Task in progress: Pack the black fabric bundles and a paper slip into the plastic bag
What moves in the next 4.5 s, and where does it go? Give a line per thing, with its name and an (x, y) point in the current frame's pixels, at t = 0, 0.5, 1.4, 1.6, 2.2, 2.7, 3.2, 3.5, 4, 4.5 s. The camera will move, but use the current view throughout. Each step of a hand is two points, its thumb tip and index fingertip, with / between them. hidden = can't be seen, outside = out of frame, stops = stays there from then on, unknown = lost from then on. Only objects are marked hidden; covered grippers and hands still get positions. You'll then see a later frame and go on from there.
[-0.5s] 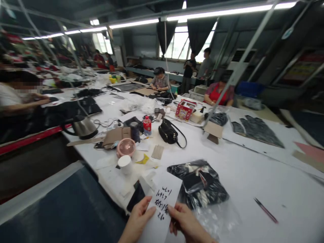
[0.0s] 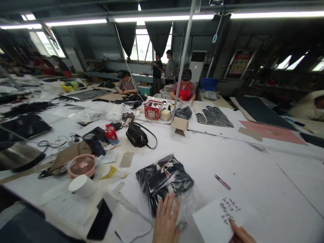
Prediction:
white paper slip with handwriting: (222, 218) (204, 208) (181, 196) (180, 193) (176, 191) stops
clear plastic bag of black fabric bundles: (165, 184) (172, 181) (170, 181) (168, 182) (168, 182) (167, 184) (166, 185) (166, 186) (168, 187) (169, 187)
left hand: (178, 222)/(178, 200) (182, 192)/(183, 195) (170, 199)/(171, 203) (175, 208)/(175, 212) (176, 220)/(179, 207) (172, 224)/(180, 207) (168, 231)/(177, 214) (173, 228)/(176, 222) (168, 213)/(161, 218) (172, 216)/(169, 218)

